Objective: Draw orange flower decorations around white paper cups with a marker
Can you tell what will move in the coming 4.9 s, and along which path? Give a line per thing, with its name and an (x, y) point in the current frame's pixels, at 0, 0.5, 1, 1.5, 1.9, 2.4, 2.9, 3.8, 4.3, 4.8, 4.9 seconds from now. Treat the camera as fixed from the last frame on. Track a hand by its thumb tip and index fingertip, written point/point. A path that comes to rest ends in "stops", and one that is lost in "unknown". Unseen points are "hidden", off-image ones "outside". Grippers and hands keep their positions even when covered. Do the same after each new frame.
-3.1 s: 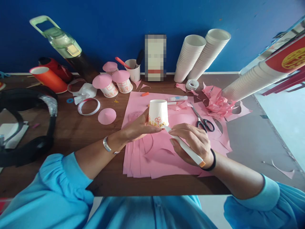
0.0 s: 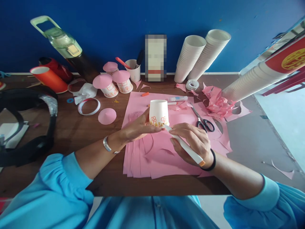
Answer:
white marker with orange end: (185, 146) (184, 145) (184, 146) (185, 147) (186, 145) (185, 147) (187, 145) (188, 128) (182, 128) (184, 127) (185, 126)
left hand: (164, 131)/(168, 110) (164, 130)/(167, 114) (165, 130)/(167, 113) (163, 130)/(167, 110) (162, 128)/(165, 107) (162, 128)/(166, 113) (160, 128)/(165, 118) (158, 125)/(162, 113) (159, 126)/(165, 114) (160, 126)/(166, 117) (159, 126)/(166, 116)
right hand: (173, 136)/(170, 134) (173, 136)/(171, 135) (172, 136)/(169, 134) (173, 139)/(170, 136) (174, 136)/(171, 133) (173, 139)/(170, 135) (175, 137)/(172, 134) (177, 126)/(172, 121) (168, 128)/(167, 123) (171, 126)/(169, 123) (171, 125)/(170, 123)

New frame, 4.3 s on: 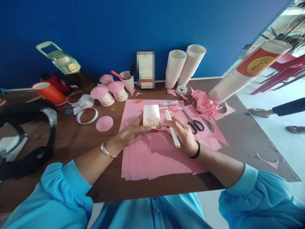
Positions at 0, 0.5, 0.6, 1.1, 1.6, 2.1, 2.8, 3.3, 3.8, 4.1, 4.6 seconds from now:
white paper cup with orange flowers: (152, 116) (151, 117) (152, 117) (151, 118) (150, 114) (146, 110) (145, 109) (149, 117) (152, 119) (151, 121) (131, 97)
white marker with orange end: (173, 129) (174, 128) (175, 127) (174, 128) (169, 125) (174, 122) (169, 121) (171, 116) (169, 118) (170, 118) (169, 127)
left hand: (152, 128)/(157, 117) (153, 129)/(158, 120) (152, 128)/(158, 119) (154, 131)/(159, 120) (153, 124)/(157, 115) (148, 125)/(152, 111) (152, 122)/(150, 109) (151, 131)/(150, 113) (150, 134)/(155, 115) (150, 134)/(155, 119) (122, 86)/(134, 93)
right hand: (161, 130)/(159, 126) (163, 128)/(161, 125) (163, 127)/(162, 125) (161, 129)/(161, 127) (161, 126)/(159, 124) (164, 121)/(164, 119) (159, 117)/(159, 114) (157, 127)/(161, 111) (153, 132)/(158, 114) (151, 136)/(158, 112) (161, 125)/(159, 125)

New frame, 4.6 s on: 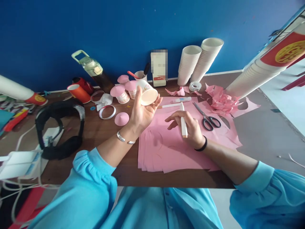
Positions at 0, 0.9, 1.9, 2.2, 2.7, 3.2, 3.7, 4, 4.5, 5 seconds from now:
white paper cup with orange flowers: (147, 93) (180, 48) (159, 92) (161, 104) (161, 107) (165, 113) stops
white marker with orange end: (183, 122) (178, 119) (196, 107) (189, 112) (188, 112) (197, 116) (211, 113) (192, 110) (196, 114) (199, 118)
left hand: (139, 84)/(149, 89) (165, 54)/(190, 39) (157, 94)/(162, 91) (165, 112)/(163, 103) (166, 120)/(164, 105) (176, 125)/(167, 108) unknown
right hand: (175, 119)/(173, 119) (170, 124)/(173, 113) (182, 105)/(189, 102) (172, 115)/(180, 108) (175, 115)/(177, 111) (185, 113)/(182, 109) (192, 109)/(191, 106) (180, 106)/(180, 105) (183, 110)/(184, 107) (184, 114)/(185, 113)

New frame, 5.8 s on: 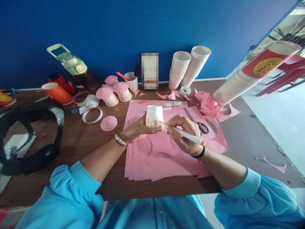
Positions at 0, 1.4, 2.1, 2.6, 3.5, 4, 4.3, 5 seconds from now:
white marker with orange end: (183, 134) (181, 136) (180, 136) (180, 136) (181, 136) (182, 136) (181, 136) (180, 139)
right hand: (169, 127)/(170, 129) (168, 128)/(166, 131) (168, 128)/(166, 132) (167, 128)/(165, 131) (169, 129)/(167, 131) (170, 129)/(167, 130) (167, 130)/(166, 130) (166, 133)/(164, 133)

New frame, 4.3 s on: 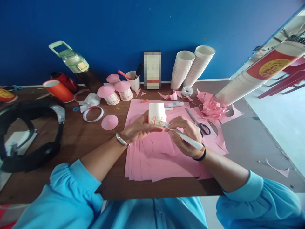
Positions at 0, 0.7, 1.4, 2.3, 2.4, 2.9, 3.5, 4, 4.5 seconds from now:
left hand: (158, 127)/(161, 115) (162, 132)/(163, 120) (164, 132)/(162, 123) (162, 131)/(163, 122) (162, 131)/(163, 122) (159, 127)/(161, 116) stops

